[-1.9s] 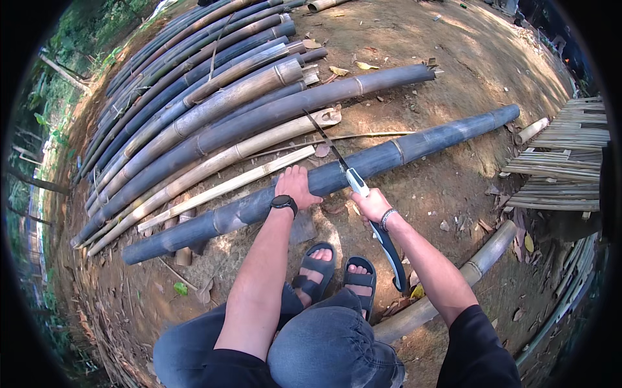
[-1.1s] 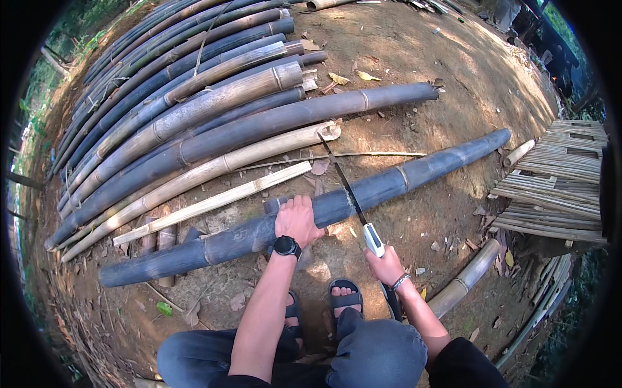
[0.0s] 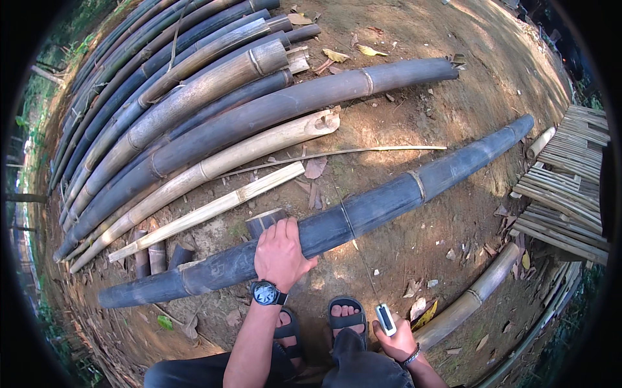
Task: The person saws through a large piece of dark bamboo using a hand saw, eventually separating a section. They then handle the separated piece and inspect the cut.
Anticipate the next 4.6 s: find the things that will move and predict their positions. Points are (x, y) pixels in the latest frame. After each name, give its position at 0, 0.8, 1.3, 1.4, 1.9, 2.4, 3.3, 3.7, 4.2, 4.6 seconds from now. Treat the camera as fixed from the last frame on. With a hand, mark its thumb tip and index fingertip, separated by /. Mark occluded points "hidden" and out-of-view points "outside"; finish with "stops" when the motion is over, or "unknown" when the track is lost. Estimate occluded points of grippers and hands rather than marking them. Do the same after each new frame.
hand saw with white and black handle: (381, 308) (375, 271) (383, 279) (378, 268) (387, 297) (390, 311) (392, 300) (390, 313) (394, 294) (399, 310)
right hand: (374, 324)/(378, 320) (370, 294)/(375, 299) (373, 300)/(382, 304) (372, 303)/(380, 307) (379, 318)/(386, 324) (381, 330)/(386, 334) (380, 322)/(385, 326) (378, 324)/(382, 329) (385, 314)/(389, 319) (387, 313)/(389, 315)

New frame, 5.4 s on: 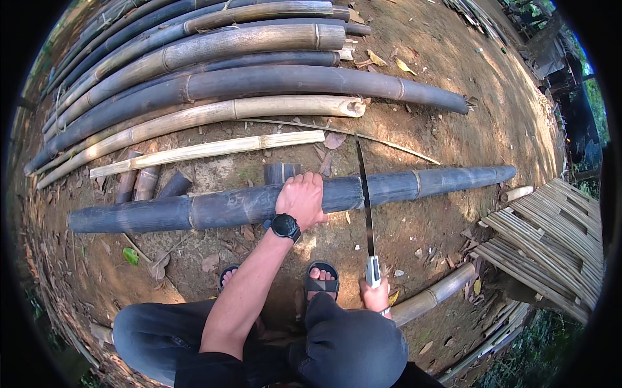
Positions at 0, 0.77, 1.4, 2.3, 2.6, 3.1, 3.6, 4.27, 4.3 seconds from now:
hand saw with white and black handle: (372, 260) (374, 270) (374, 283) (382, 289) (380, 292) (376, 262) (372, 267) (374, 295) (373, 290)
large dark bamboo pole: (328, 195) (332, 196) (335, 194) (341, 195) (340, 197) (335, 193) stops
left hand: (321, 214)/(313, 189) (328, 214)/(319, 186) (328, 217)/(319, 190) (330, 208)/(325, 184) (330, 212)/(323, 188) (326, 213)/(317, 185) stops
right hand: (362, 279)/(363, 288) (365, 283)/(368, 285) (363, 293)/(365, 299) (370, 297)/(371, 306) (372, 291)/(373, 298) (364, 286)/(376, 281) (365, 291)/(378, 288) (363, 307)/(377, 302) (363, 306)/(378, 301)

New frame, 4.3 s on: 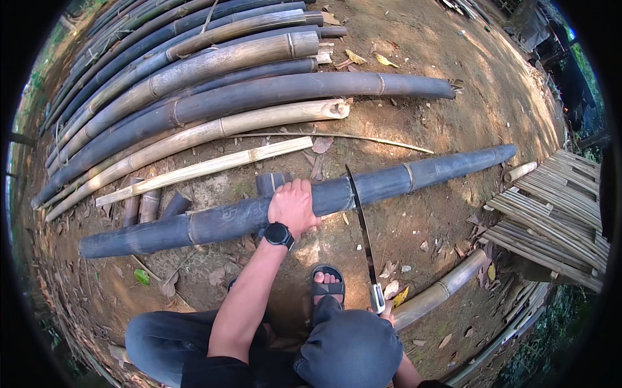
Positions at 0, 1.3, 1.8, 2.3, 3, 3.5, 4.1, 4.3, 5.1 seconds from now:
hand saw with white and black handle: (375, 287) (371, 252) (380, 292) (377, 264) (379, 299) (373, 246) (369, 238) (380, 291) (376, 265)
right hand: (367, 304)/(382, 298) (367, 279)/(380, 272) (373, 308)/(386, 298) (370, 291)/(383, 283) (375, 310)/(388, 305) (367, 274)/(381, 267) (366, 279)/(379, 272) (372, 304)/(384, 297) (370, 293)/(383, 283)

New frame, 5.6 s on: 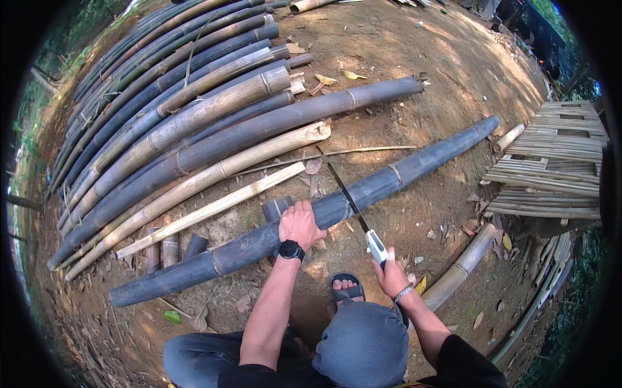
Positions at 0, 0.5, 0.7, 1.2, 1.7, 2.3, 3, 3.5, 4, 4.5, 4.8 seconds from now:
hand saw with white and black handle: (371, 236) (385, 283) (367, 253) (362, 245) (375, 284) (378, 281) (374, 270) (379, 286) (364, 245) (371, 273) (368, 278)
left hand: (322, 230)/(305, 210) (316, 229)/(298, 208) (312, 229)/(294, 209) (314, 229)/(295, 208) (308, 231)/(290, 208) (311, 229)/(291, 207) (314, 228)/(296, 207) (311, 226)/(291, 206) (316, 228)/(296, 209) (313, 231)/(293, 210) (311, 230)/(290, 207)
right hand: (378, 273)/(390, 265) (387, 308)/(398, 295) (371, 280)/(384, 270) (375, 287)/(386, 278) (382, 307)/(391, 303) (381, 298)/(392, 291) (381, 295)/(391, 290) (380, 303)/(392, 294) (373, 283)/(385, 276) (377, 298)/(389, 288) (375, 301)/(385, 294)

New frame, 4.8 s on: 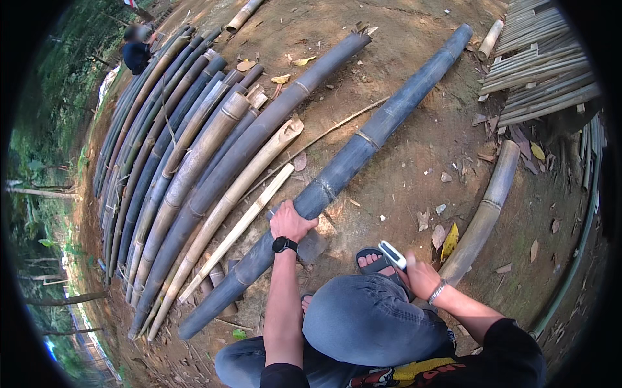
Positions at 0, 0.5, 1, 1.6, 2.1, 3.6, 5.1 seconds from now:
hand saw with white and black handle: (385, 247) (392, 248) (366, 217) (365, 217) (384, 246) (398, 247) (402, 244)
right hand: (398, 269)/(409, 258) (400, 268)/(410, 255) (384, 248)/(395, 236) (384, 246)/(395, 236) (396, 266)/(406, 256) (406, 269)/(415, 255) (405, 259)/(415, 251)

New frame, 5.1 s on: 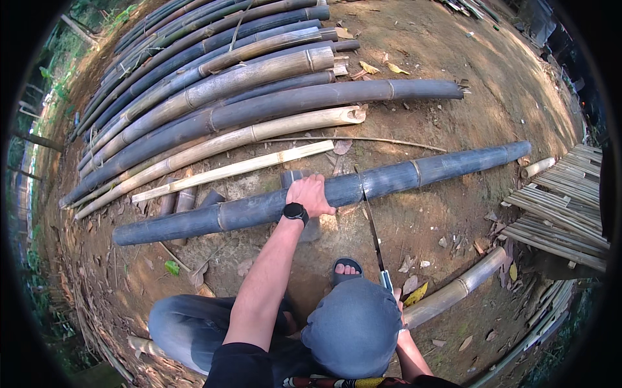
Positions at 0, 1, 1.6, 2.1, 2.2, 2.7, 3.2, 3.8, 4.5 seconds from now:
hand saw with white and black handle: (384, 274) (387, 265) (393, 278) (397, 292) (394, 287) (398, 260) (382, 250) (385, 271) (381, 245)
right hand: (380, 288)/(390, 286) (381, 290)/(393, 285) (389, 300)/(401, 295) (393, 316)/(406, 308) (391, 314)/(403, 306) (393, 285)/(407, 277) (379, 275)/(394, 270) (378, 296)/(392, 291) (380, 269)/(394, 265)

